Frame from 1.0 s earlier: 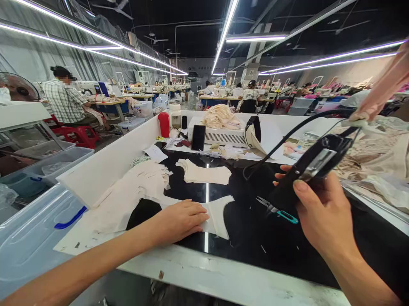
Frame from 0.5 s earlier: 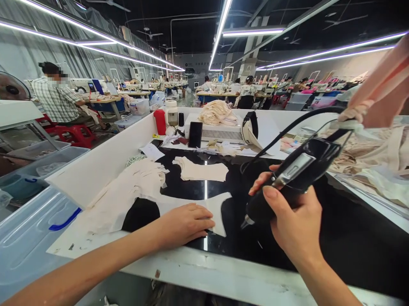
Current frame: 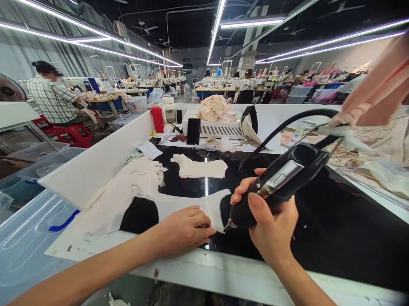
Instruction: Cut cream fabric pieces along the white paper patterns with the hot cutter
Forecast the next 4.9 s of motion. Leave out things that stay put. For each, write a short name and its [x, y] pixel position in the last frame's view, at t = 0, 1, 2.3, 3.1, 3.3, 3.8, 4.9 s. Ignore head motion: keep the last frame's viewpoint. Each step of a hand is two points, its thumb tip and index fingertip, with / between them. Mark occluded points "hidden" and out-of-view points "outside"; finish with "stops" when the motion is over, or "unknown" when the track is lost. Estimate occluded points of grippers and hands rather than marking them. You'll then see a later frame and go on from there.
left hand: [210, 240]/[216, 234] [224, 237]/[220, 233] [222, 222]/[220, 222] [221, 234]/[225, 231] stops

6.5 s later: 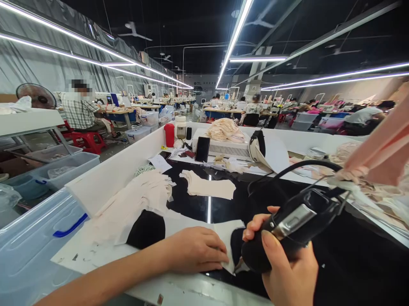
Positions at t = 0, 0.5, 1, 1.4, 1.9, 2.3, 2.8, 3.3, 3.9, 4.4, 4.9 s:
black hot cutter: [291, 227] [300, 233] [316, 208] [300, 204] [301, 203] [302, 203] [302, 204] [306, 210] [300, 207] [299, 209] [307, 209]
cream fabric piece with white paper pattern: [201, 238] [200, 249] [199, 246] [196, 246] [195, 246] [195, 246] [196, 245] [196, 245] [197, 246] [198, 248] [197, 245]
left hand: [226, 271]/[229, 265] [223, 290]/[225, 282] [232, 264]/[238, 258] [236, 260]/[244, 250] [235, 260]/[241, 250] [236, 260]/[242, 249] [238, 259]/[243, 249] [238, 259]/[243, 249] [238, 259]/[241, 249] [234, 259]/[238, 250] [228, 258]/[234, 252]
right hand: [262, 224]/[270, 214] [268, 228]/[274, 216] [286, 201]/[296, 194] [273, 200]/[283, 193] [274, 200]/[284, 193] [276, 199]/[286, 191] [274, 199]/[285, 191] [280, 206]/[289, 197] [277, 201]/[286, 193] [274, 202]/[284, 194] [277, 204]/[288, 195]

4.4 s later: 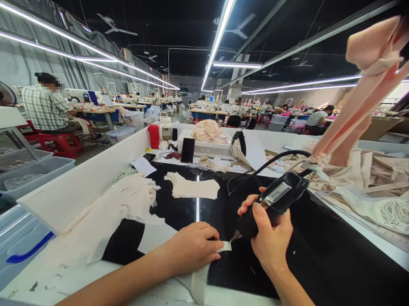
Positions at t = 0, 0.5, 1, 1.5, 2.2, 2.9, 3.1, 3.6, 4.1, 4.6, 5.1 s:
black hot cutter: [272, 204] [277, 203] [278, 200] [265, 198] [281, 204] [282, 207] [280, 208] [283, 212] [291, 223] [294, 230] [293, 227]
left hand: [219, 257]/[222, 248] [213, 257]/[218, 251] [213, 257]/[219, 251] [215, 258]/[220, 251] [214, 257]/[220, 250] [214, 256]/[220, 250] [215, 255]/[221, 250] [208, 252]/[219, 243] [192, 257]/[210, 258] [207, 269]/[208, 261] outside/[219, 261]
right hand: [251, 199]/[260, 190] [253, 201]/[263, 191] [256, 199]/[264, 191] [243, 199]/[252, 189] [255, 201]/[263, 192] [258, 206]/[267, 195] [257, 207]/[265, 196] [257, 210]/[267, 199] [259, 219]/[272, 209] [256, 225]/[272, 215] [257, 223]/[269, 211]

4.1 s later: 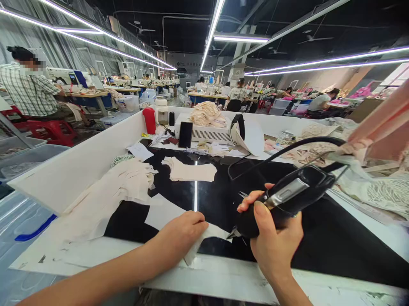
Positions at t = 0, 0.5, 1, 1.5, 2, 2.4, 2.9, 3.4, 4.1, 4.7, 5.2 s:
black hot cutter: [284, 200] [286, 206] [285, 203] [266, 190] [256, 184] [248, 181] [251, 187] [251, 188] [246, 184] [263, 190] [273, 192]
cream fabric piece with white paper pattern: [182, 227] [182, 227] [182, 228] [182, 228] [182, 227] [182, 226] [181, 226] [181, 227] [181, 227] [183, 224] [181, 240]
left hand: [190, 233]/[206, 233] [203, 242]/[204, 236] [213, 271]/[214, 236] [212, 272]/[215, 236] [212, 271]/[215, 236] [212, 272]/[216, 237] [200, 245]/[205, 233] [196, 255]/[203, 237] [199, 257]/[204, 238] [179, 223]/[185, 226] [182, 229]/[181, 232]
right hand: [254, 198]/[266, 189] [250, 203]/[266, 194] [251, 201]/[264, 191] [239, 190]/[250, 180] [232, 185]/[243, 175] [227, 181]/[236, 176] [226, 189]/[237, 182] [225, 190]/[237, 180] [224, 185]/[234, 175] [243, 186]/[250, 178] [249, 191]/[256, 181]

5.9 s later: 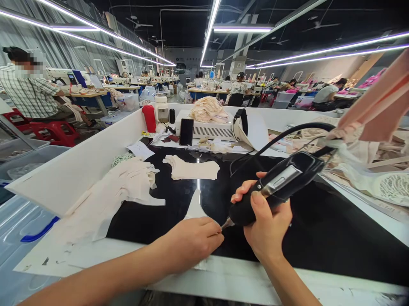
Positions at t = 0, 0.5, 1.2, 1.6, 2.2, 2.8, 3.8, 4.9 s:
black hot cutter: [276, 187] [280, 190] [280, 191] [273, 182] [264, 178] [264, 183] [267, 186] [254, 177]
cream fabric piece with white paper pattern: [187, 241] [187, 240] [187, 239] [187, 240] [187, 240] [185, 246] [181, 249] [184, 252]
left hand: [216, 242]/[221, 243] [213, 238]/[219, 234] [209, 239]/[218, 233] [209, 239]/[217, 233] [211, 242]/[220, 233] [210, 247]/[212, 234] [202, 241]/[210, 230] [205, 247]/[213, 233]
right hand: [249, 188]/[258, 178] [249, 190]/[260, 180] [249, 193]/[259, 183] [246, 182]/[256, 173] [239, 179]/[248, 171] [236, 186]/[247, 176] [238, 190]/[248, 179] [229, 180]/[240, 171]

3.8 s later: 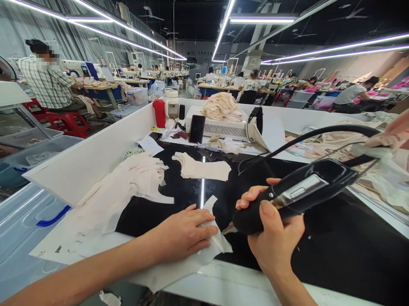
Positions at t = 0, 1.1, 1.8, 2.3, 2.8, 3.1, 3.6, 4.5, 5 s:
black hot cutter: [295, 195] [277, 183] [293, 195] [293, 194] [293, 193] [293, 187] [280, 182] [268, 176] [295, 170]
cream fabric piece with white paper pattern: [188, 249] [191, 253] [191, 255] [190, 254] [190, 256] [191, 255] [192, 256] [202, 242] [198, 229]
left hand: [210, 243]/[218, 233] [213, 250]/[221, 236] [201, 214]/[217, 219] [200, 215]/[215, 220] [201, 227]/[214, 230] [202, 228]/[215, 231] [203, 228]/[216, 231] [207, 226]/[219, 221] [202, 210]/[203, 216]
right hand: [258, 196]/[269, 184] [247, 184]/[259, 175] [257, 196]/[268, 183] [256, 195]/[268, 181] [255, 195]/[268, 182] [256, 188]/[269, 178] [248, 180]/[261, 172] [246, 173]/[257, 167] [304, 190]/[338, 181]

